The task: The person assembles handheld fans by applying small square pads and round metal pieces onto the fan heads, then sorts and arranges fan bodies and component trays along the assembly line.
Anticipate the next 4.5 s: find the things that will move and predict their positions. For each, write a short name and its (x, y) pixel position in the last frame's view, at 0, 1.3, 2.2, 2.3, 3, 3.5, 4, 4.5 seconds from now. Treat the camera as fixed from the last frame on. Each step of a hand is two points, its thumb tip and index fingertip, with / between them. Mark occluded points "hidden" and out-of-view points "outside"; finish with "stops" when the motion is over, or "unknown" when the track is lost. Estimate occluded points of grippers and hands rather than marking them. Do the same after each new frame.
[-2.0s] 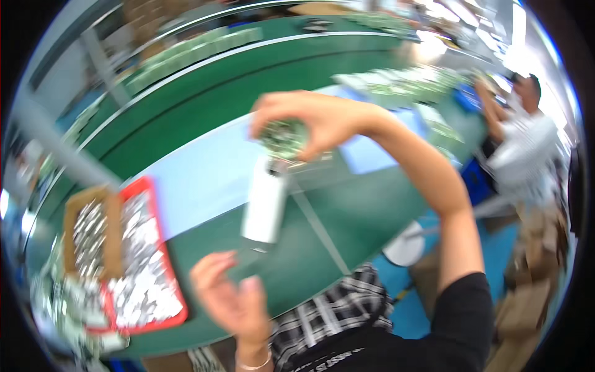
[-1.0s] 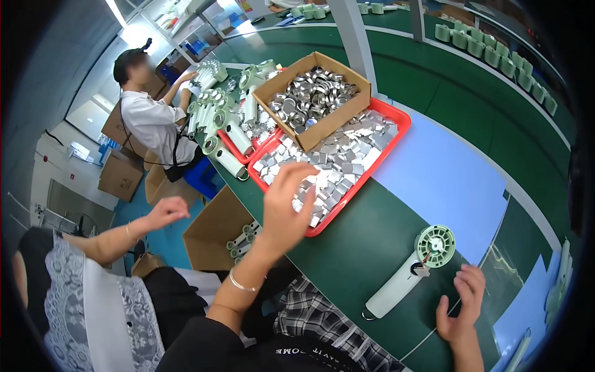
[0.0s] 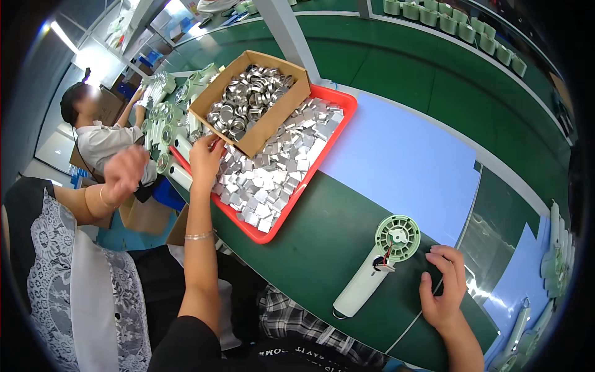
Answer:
mint green handheld fan: (378, 264) (378, 264) (388, 259) (388, 260) (389, 257) (378, 262) stops
round toothed metal plate: hidden (409, 223) (405, 247) (405, 248) (400, 245) (394, 236) stops
left hand: (219, 143)/(217, 138) (392, 226)/(405, 198) (373, 274)/(389, 264) (373, 274)/(389, 264) (370, 271)/(386, 258) (355, 262)/(375, 254) (351, 260)/(371, 251) (351, 257)/(368, 247)
right hand: (428, 276)/(430, 259) (422, 236)/(422, 207) (423, 252)/(420, 235) (423, 253)/(419, 234) (415, 253)/(411, 232) (392, 244)/(403, 217) (388, 240)/(396, 218) (390, 239)/(397, 217)

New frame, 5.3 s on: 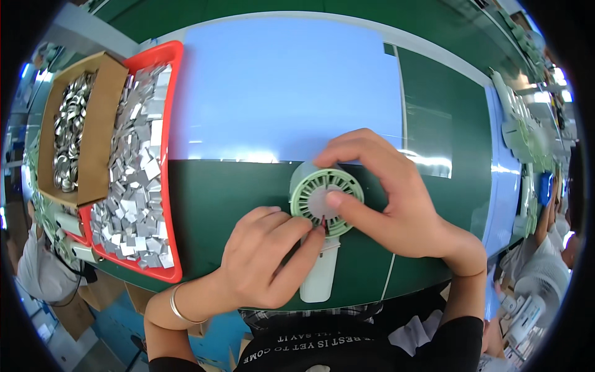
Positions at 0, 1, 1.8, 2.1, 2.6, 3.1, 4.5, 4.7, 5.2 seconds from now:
mint green handheld fan: (324, 231) (323, 225) (326, 225) (324, 222) (330, 219) (331, 221) (327, 222) (324, 225) (326, 228)
round toothed metal plate: (324, 203) (327, 202) (340, 212) (357, 196) (342, 203) (339, 203) (336, 200) (337, 201) (334, 204)
left hand: (304, 244)/(315, 229) (304, 243)/(319, 229) (310, 239)/(325, 230) (313, 241)/(320, 225) (310, 240)/(327, 227) (310, 240)/(329, 229) (309, 246)/(326, 223) (307, 246)/(324, 224) (305, 247)/(322, 227)
right hand: (334, 201)/(324, 167) (351, 203)/(345, 182) (373, 211)/(364, 200) (390, 201)/(366, 166) (375, 208)/(367, 183) (369, 195)/(367, 178) (347, 197)/(340, 164) (357, 194)/(342, 162) (354, 202)/(338, 168)

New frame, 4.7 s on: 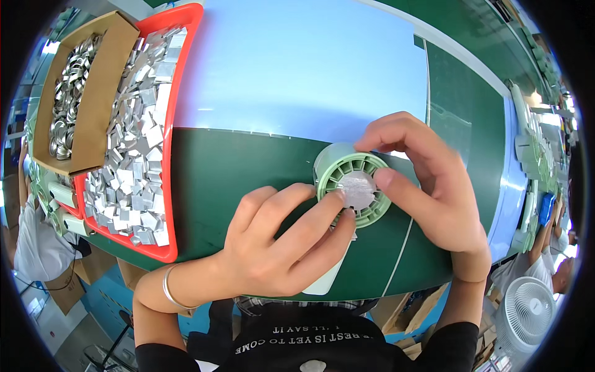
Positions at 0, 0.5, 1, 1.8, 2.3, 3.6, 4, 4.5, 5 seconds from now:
mint green handheld fan: (343, 214) (344, 217) (320, 224) (323, 213) (334, 212) (351, 208) (343, 213) (349, 219) (348, 222)
small blue square pad: hidden hidden hidden hidden hidden hidden (430, 63) (372, 197) (349, 198)
left hand: (318, 234)/(341, 212) (315, 236)/(338, 216) (306, 232)/(311, 212) (327, 284)/(343, 274) (330, 285)/(340, 272) (336, 276)/(348, 267) (327, 278)/(341, 271) (329, 283)/(342, 273) (330, 284)/(342, 275)
right hand: (379, 184)/(369, 148) (375, 193)/(363, 155) (334, 204)/(334, 160) (331, 192)/(323, 142) (432, 62)/(431, 59) (424, 65)/(427, 60) (440, 65)/(450, 58) (385, 204)/(430, 189) (369, 203)/(398, 209)

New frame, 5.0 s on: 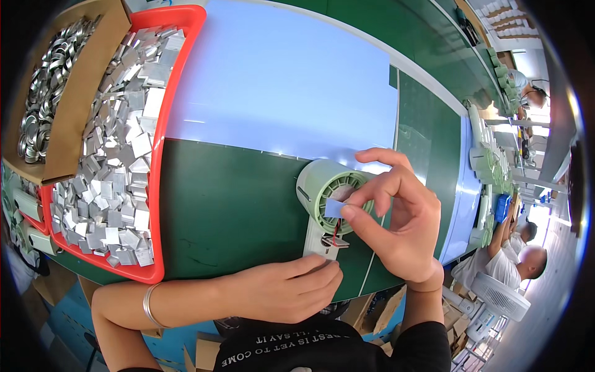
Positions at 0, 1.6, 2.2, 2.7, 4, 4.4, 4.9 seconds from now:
mint green handheld fan: (326, 231) (327, 235) (327, 235) (327, 235) (326, 225) (332, 213) (325, 216)
small blue square pad: (335, 208) (348, 193) (348, 193) hidden hidden hidden hidden
small square metal block: hidden hidden hidden (355, 236) (344, 199) (345, 202) (346, 205)
left hand: (313, 289)/(324, 279) (100, 212)/(85, 199) (128, 188)/(116, 179) (347, 236)/(357, 187) (310, 289)/(314, 272) (313, 285)/(321, 267) (317, 280)/(323, 260)
right hand: (350, 212)/(379, 215) (421, 156)/(425, 151) (393, 172)/(397, 161) (359, 229)/(365, 226) (359, 208)/(355, 193) (361, 208)/(363, 191) (369, 185)/(350, 155)

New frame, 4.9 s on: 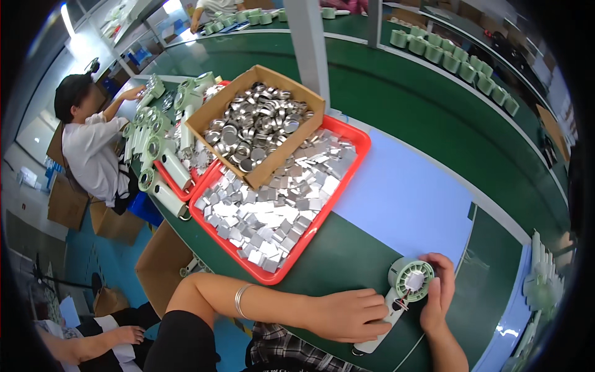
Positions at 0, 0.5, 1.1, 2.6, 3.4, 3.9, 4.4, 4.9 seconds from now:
mint green handheld fan: (397, 301) (393, 303) (394, 303) (389, 308) (378, 294) (380, 292) (386, 287) (387, 292)
left hand: (370, 342)/(383, 327) (371, 338)/(387, 326) (370, 338)/(388, 326) outside/(407, 300) unknown
right hand: (433, 278)/(428, 260) (426, 278)/(422, 262) (416, 286)/(424, 260) (420, 283)/(433, 257) (404, 277)/(422, 249) (410, 272)/(423, 248) (416, 273)/(423, 251) (419, 273)/(427, 249)

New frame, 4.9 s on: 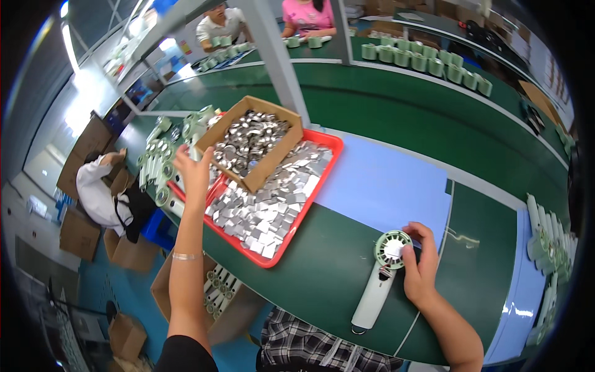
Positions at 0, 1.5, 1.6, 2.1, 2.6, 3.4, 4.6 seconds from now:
cardboard box of round metal caps: (249, 141) (217, 107) (225, 118) (241, 134) (246, 130) stops
left hand: (213, 149)/(190, 146) (176, 125)/(182, 126) (185, 132)/(192, 130) (204, 141)/(209, 146) (217, 139)/(220, 145) (400, 268)/(411, 221) (382, 271)/(400, 231)
right hand: (406, 248)/(410, 226) (411, 251)/(416, 229) (410, 252)/(414, 229) (412, 250)/(417, 229) (413, 250)/(418, 229) (404, 257)/(406, 240) (463, 204)/(465, 199)

